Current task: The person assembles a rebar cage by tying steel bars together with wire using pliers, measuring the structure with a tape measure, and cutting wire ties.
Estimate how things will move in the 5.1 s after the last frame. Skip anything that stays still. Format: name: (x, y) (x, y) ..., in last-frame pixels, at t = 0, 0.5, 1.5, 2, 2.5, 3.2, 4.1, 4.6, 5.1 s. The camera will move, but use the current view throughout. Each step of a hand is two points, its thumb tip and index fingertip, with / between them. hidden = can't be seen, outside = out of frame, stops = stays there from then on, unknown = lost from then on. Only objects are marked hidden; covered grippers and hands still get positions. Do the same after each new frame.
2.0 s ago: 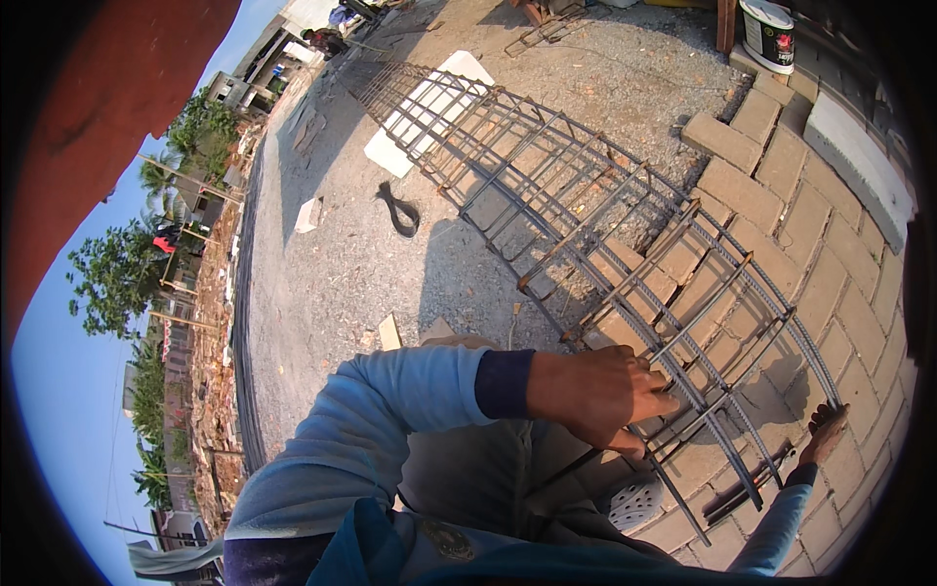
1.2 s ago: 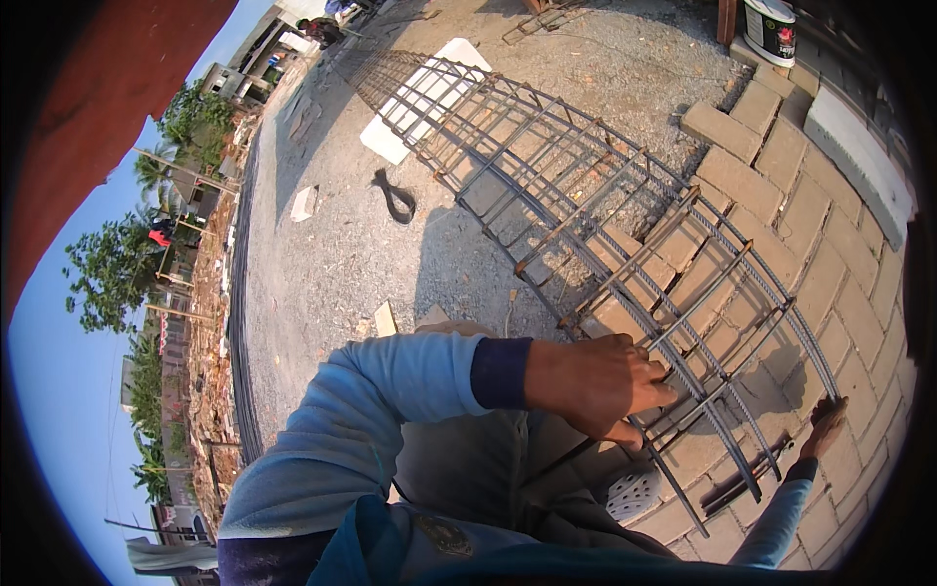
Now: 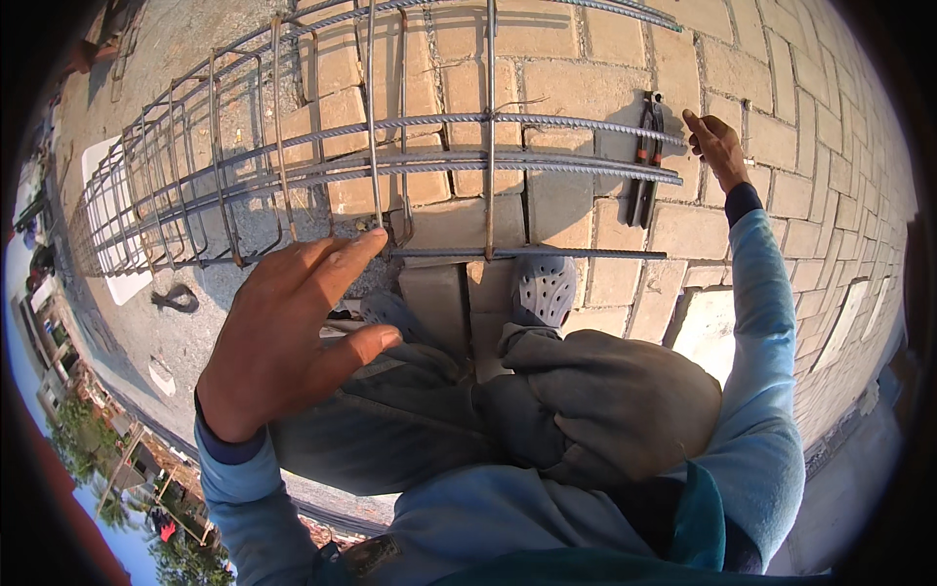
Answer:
black pliers with orange bands: (647, 155) (645, 151) (471, 142) (461, 123) (465, 178) (483, 47) (443, 218) (496, 142) (476, 186)
left hand: (383, 338)/(372, 233) (442, 277)/(434, 208) (514, 88)/(600, 104) (530, 65)/(570, 62) (513, 78)/(563, 86) (503, 46)/(553, 45) (534, 108)/(574, 111) (565, 71)/(583, 82) (538, 83)/(567, 83)
right hand: (689, 115)/(692, 131) (643, 168)/(664, 159) (589, 113)/(604, 80) (612, 108)/(513, 38) (604, 185)/(627, 187) outside (578, 270)/(583, 271) (671, 178)/(634, 113) (627, 222)/(649, 237)

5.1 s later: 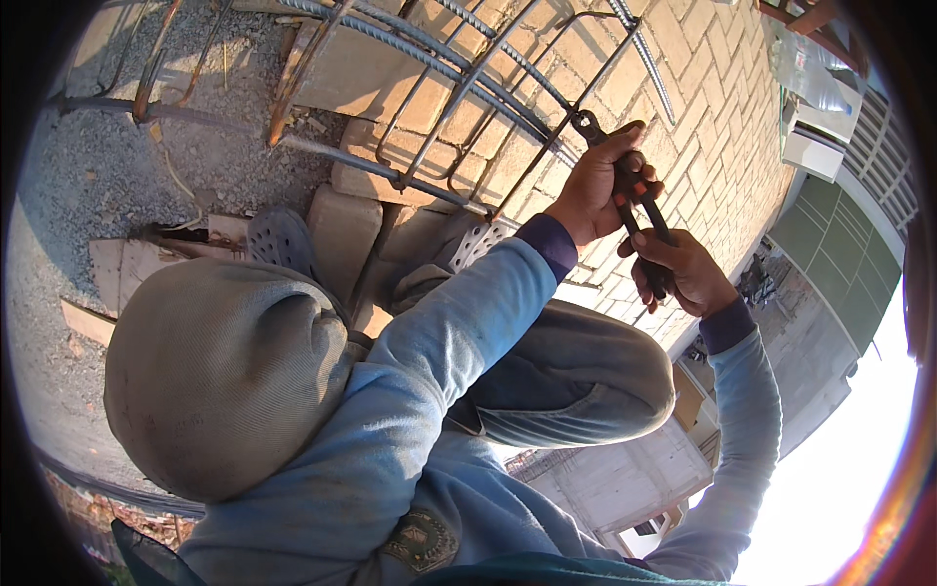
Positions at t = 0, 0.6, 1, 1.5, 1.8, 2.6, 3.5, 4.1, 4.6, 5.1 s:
black pliers with orange bands: (628, 190) (631, 173) (623, 176) (645, 189) (645, 165) (634, 159) (518, 108) (488, 97) (477, 83) (492, 87)
left hand: (635, 125)/(641, 133) (643, 124)/(639, 145) (628, 130)/(629, 149) (632, 120)/(650, 142) (636, 115)/(651, 140) (661, 140)/(618, 134) (404, 54)/outside (320, 34)/outside (314, 49)/(310, 14) (345, 28)/outside
right hand: (641, 241)/(639, 253) (654, 224)/(669, 220) (628, 228)/(635, 228) (656, 231)/(658, 229) (676, 214)/(692, 192) (643, 225)/(623, 230) (536, 143)/(565, 101) (471, 118)/(491, 52) (466, 104)/(484, 49) (474, 93)/(498, 61)

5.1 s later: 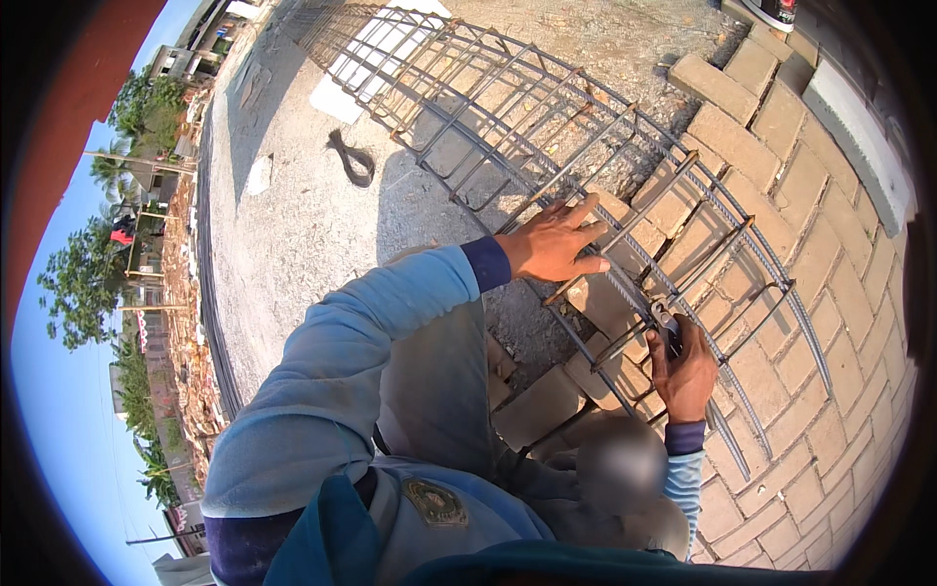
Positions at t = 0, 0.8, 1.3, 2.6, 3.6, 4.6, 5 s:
black pliers with orange bands: (669, 334) (663, 321) (677, 322) hidden hidden hidden (673, 366)
looped bundle of dark tie wire: (351, 158) (351, 158) (352, 165) (283, 214) (291, 104) (256, 137) (354, 214)
thin strand of tie wire: hidden hidden hidden hidden (320, 156) (170, 213) outside
left hand: (600, 268)/(599, 228) (393, 191)/(378, 192) (398, 181)/(376, 178) (265, 213)/(283, 195) (237, 157)/(258, 114) (237, 147)/(243, 144) (338, 175)/(320, 176)
right hand: (655, 334)/(680, 318) (690, 356)/(715, 343) (706, 366)/(727, 344) (431, 159)/(459, 166) (328, 166)/(342, 160) (171, 193)/(223, 194) unknown

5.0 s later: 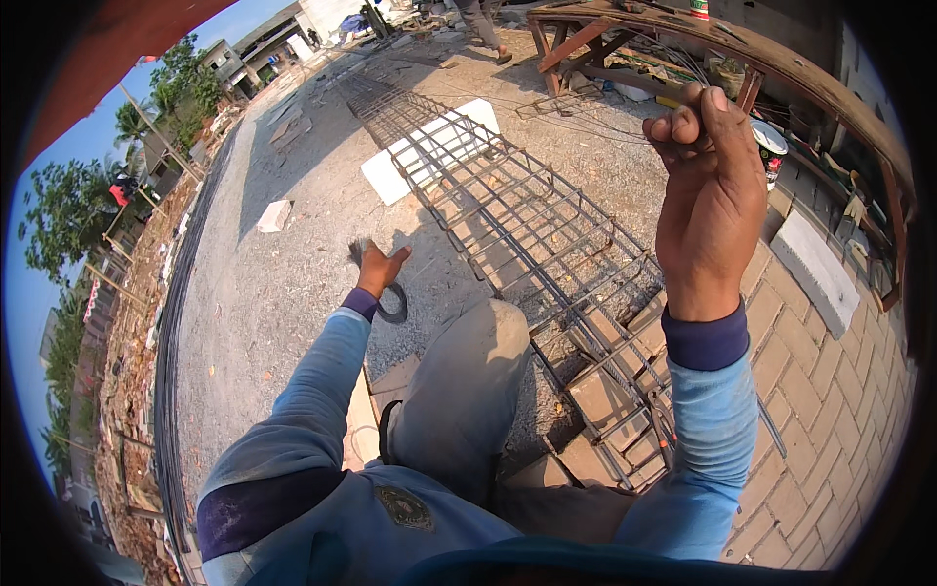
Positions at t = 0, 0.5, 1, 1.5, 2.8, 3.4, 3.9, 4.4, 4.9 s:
black pliers with orange bands: (657, 425) (657, 425) (657, 425) (657, 425) (666, 442) (616, 416) stops
thin strand of tie wire: (622, 129) (525, 221) (658, 398) (651, 473) (677, 460) (673, 455) (686, 425) (676, 402) (666, 393)
left hand: (400, 245)/(378, 240) (467, 130)/(493, 121) (626, 269)/(644, 267) (662, 438)/(672, 438) (649, 435)/(678, 428) (610, 393)/(629, 407) (638, 395)/(653, 393) (651, 393)/(664, 387) (656, 404)/(666, 400)
right hand: (723, 97)/(689, 91) (564, 244)/(566, 241) (690, 511)/(690, 507) (651, 496)/(644, 496) (675, 477)/(672, 473) (665, 476)/(666, 471) (685, 456)/(688, 437) (697, 399)/(685, 400) (676, 404)/(667, 401)

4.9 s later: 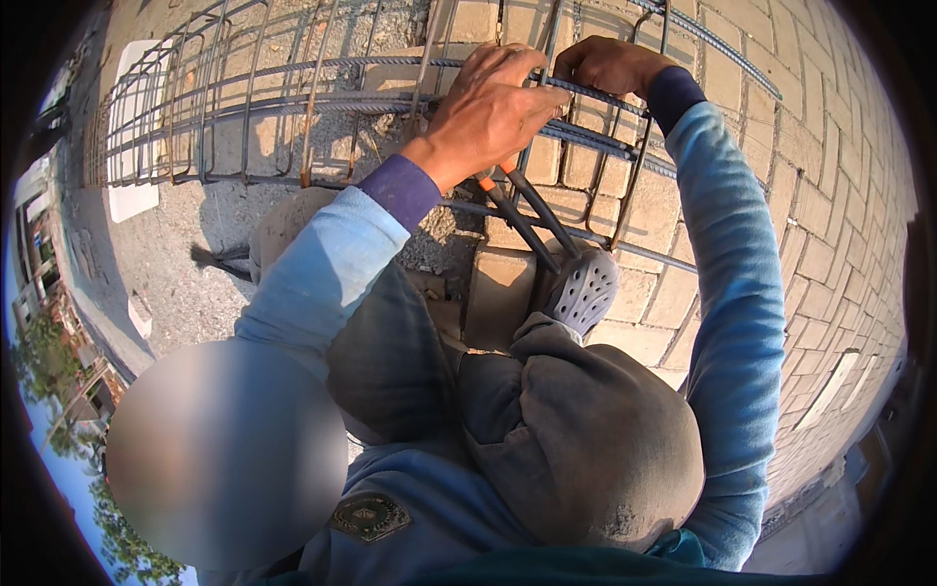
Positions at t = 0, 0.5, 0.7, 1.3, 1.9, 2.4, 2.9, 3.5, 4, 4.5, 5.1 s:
thin strand of tie wire: (553, 81) (552, 78) (560, 81) (555, 82) (553, 71) (549, 70) (563, 57) (544, 68) (544, 73) (539, 74) (534, 82)
left hand: (549, 109)/(561, 93) (521, 97)/(547, 85) (527, 99)/(555, 84) (545, 105)/(551, 91) (544, 71)/(531, 71) (544, 53)/(533, 54) (562, 66)/(554, 49) (541, 46)/(536, 36) (537, 62)/(533, 55) (525, 52)/(511, 46) (514, 92)/(512, 86)
right hand: (581, 84)/(565, 87) (561, 70)/(568, 63) (577, 72)/(563, 70) (561, 68)/(564, 70) (567, 62)/(571, 62) (561, 77)/(565, 72) (552, 85)/(562, 78) stops

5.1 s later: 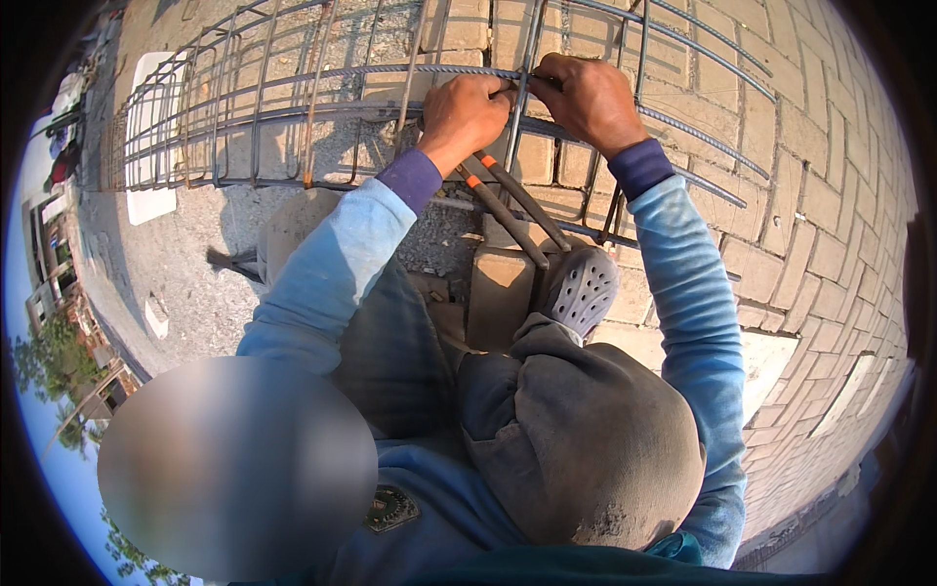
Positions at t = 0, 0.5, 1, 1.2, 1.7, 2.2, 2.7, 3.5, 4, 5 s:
black pliers with orange bands: (482, 173) (482, 173) (482, 173) (482, 173) (482, 173) (482, 173) (482, 173) (475, 173) (483, 142) (580, 74)
thin strand of tie wire: (521, 84) (519, 85) (517, 73) (513, 73) (547, 81) (549, 64) (665, 202) hidden hidden hidden
left hand: (503, 95)/(503, 89) (504, 96)/(497, 94) (507, 70)/(484, 48) (510, 75)/(494, 61) (525, 77)/(511, 70) (522, 66)/(512, 63) (535, 70)/(525, 58) (362, 0)/outside (231, 25)/(262, 13) (551, 20)/(618, 63)
right hand: (533, 81)/(546, 77) (535, 89)/(523, 75) (518, 81)/(528, 67) (519, 75)/(528, 70) (569, 79)/(570, 78) (558, 62)/(589, 59) (698, 263)/(693, 242) (520, 219)/(498, 175) (547, 185)/(562, 163) (633, 93)/(670, 87)

